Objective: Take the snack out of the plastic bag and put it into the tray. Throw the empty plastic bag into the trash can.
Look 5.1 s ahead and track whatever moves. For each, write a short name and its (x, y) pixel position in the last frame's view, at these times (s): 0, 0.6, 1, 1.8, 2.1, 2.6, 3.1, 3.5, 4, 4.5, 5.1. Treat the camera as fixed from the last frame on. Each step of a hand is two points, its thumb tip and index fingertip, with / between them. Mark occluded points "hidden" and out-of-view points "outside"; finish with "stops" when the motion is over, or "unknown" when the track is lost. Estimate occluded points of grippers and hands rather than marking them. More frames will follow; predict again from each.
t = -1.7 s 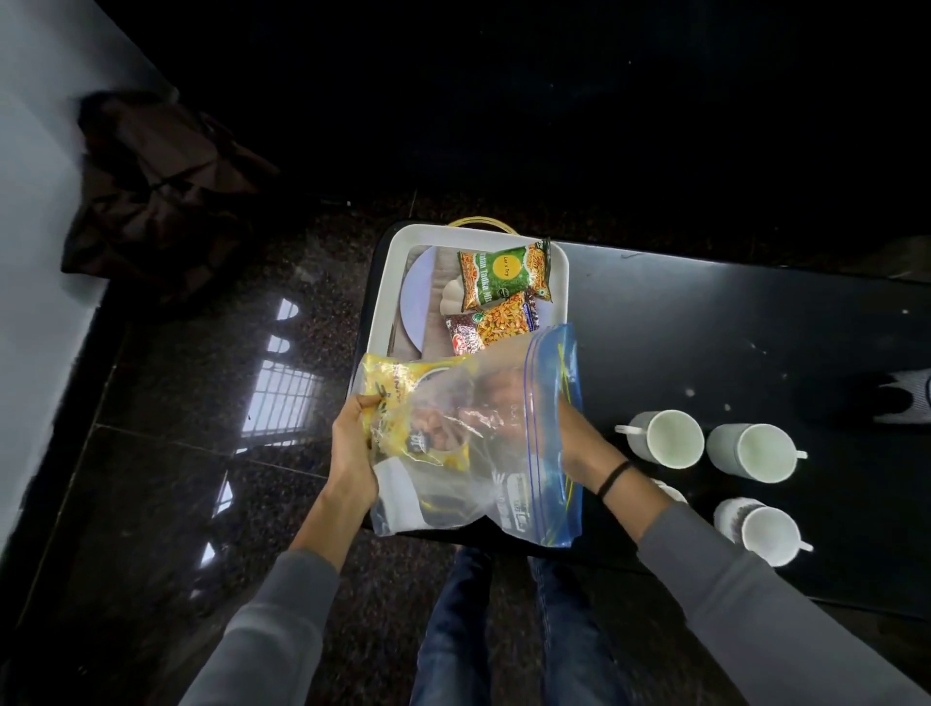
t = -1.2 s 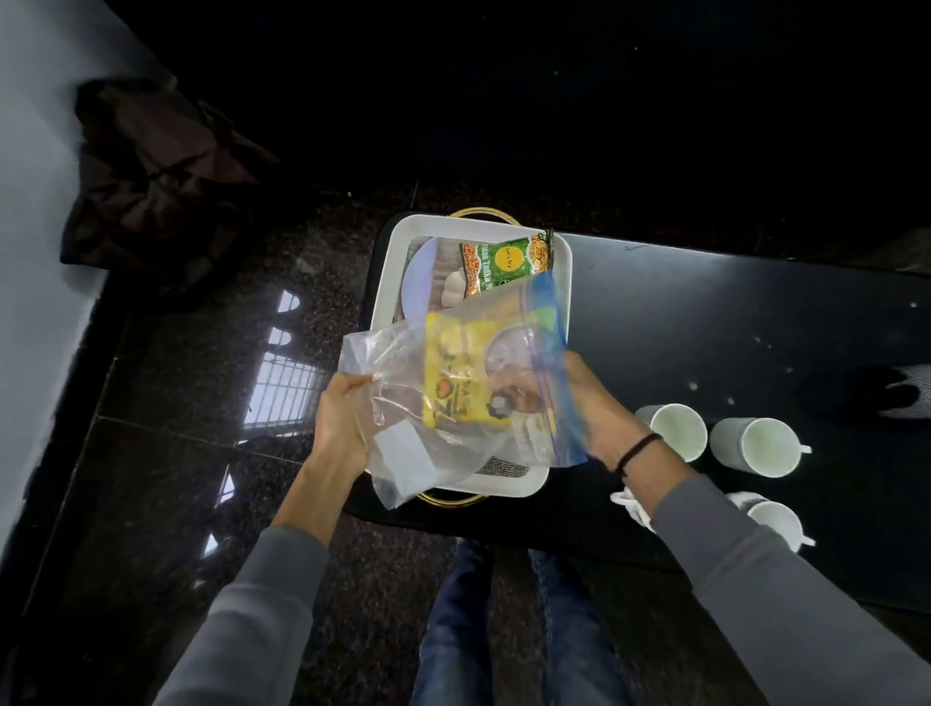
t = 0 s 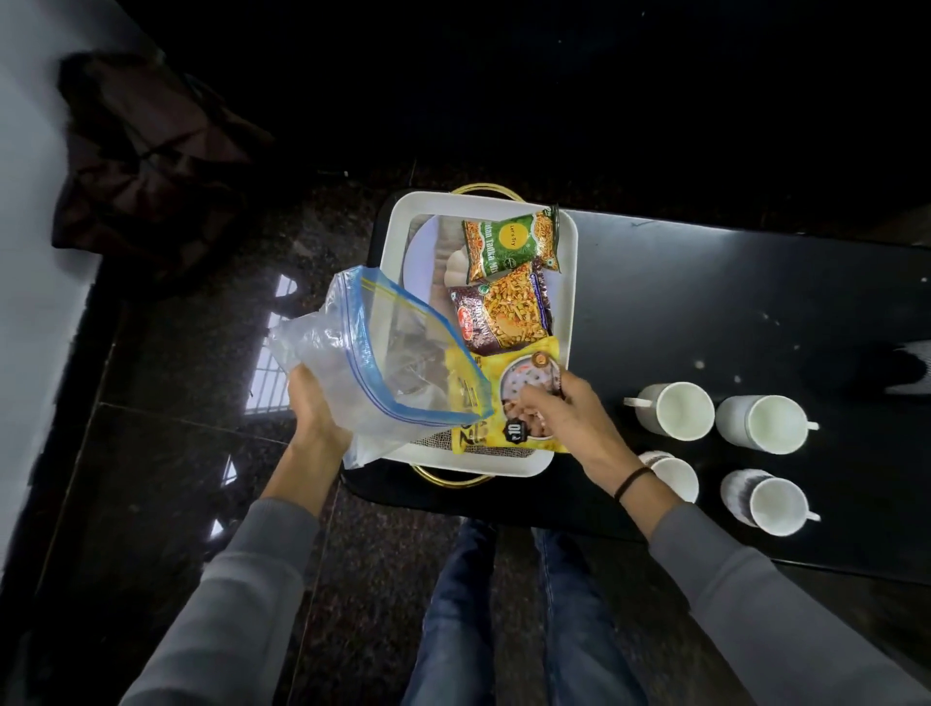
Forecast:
clear zip bag with blue seal: (371, 364) (396, 351) (488, 321) (722, 376) (741, 366) (886, 471) outside outside outside outside outside
left hand: (323, 353)/(333, 356) (337, 358)/(348, 351) (419, 353)/(444, 355) (716, 369)/(734, 373) (859, 364)/(701, 270) outside outside outside outside outside outside
right hand: (518, 391)/(514, 390) (535, 373)/(532, 348) (591, 355)/(573, 317) (850, 603)/(862, 336) (867, 513)/(924, 393) outside outside outside outside outside outside

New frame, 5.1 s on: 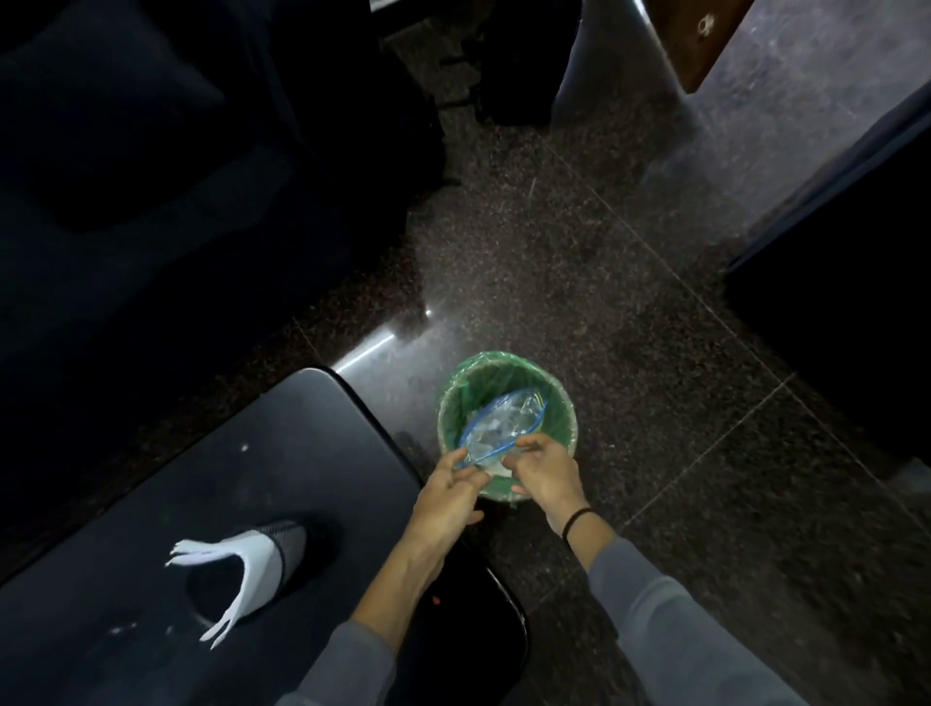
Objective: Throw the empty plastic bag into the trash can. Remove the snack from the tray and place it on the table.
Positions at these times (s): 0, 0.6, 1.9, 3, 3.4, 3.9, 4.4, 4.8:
left hand: (490, 472)/(469, 449) (337, 643)/(349, 615) outside outside outside outside outside outside
right hand: (505, 459)/(513, 445) (357, 591)/(370, 569) outside outside outside outside outside outside

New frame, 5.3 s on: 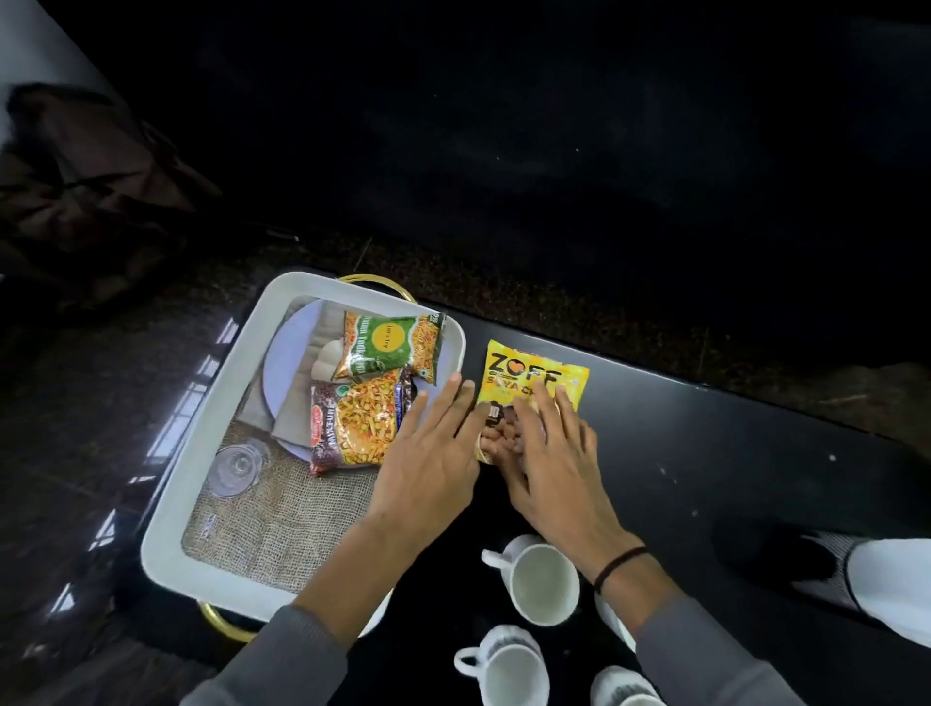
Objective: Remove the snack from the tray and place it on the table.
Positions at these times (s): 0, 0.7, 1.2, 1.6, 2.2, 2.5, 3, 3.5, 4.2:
maroon and orange mixture packet: (359, 421) (368, 426) (404, 380) (489, 388) (651, 441) (628, 449) (627, 435) stops
left hand: (469, 446)/(481, 398) (343, 432)/(346, 435) (395, 401)/(376, 355) (488, 399)/(471, 350) (568, 443)/(556, 420) (553, 455)/(560, 413) (546, 472)/(561, 416) (532, 443)/(532, 387) (358, 394)/(332, 384)
right hand: (498, 446)/(517, 403) (350, 449)/(375, 429) (413, 422)/(431, 381) (524, 423)/(524, 386) (662, 439)/(665, 434) (644, 457)/(667, 451) (601, 458)/(614, 405) (559, 449)/(568, 408) (379, 397)/(386, 333)

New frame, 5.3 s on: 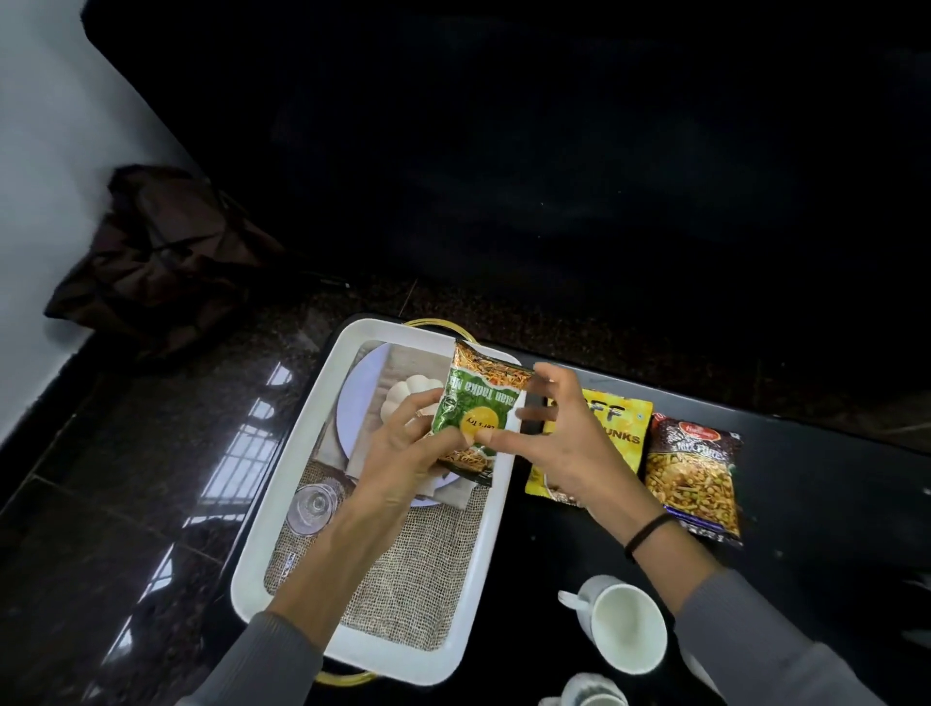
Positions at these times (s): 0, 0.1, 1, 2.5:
green snack packet: (480, 412) (495, 414) (661, 476) (777, 496)
left hand: (471, 443)/(455, 398) (484, 453)/(474, 404) (676, 441)/(674, 455) (740, 505)/(742, 460)
right hand: (476, 431)/(524, 370) (485, 430)/(516, 382) (693, 458)/(668, 466) (784, 525)/(813, 488)

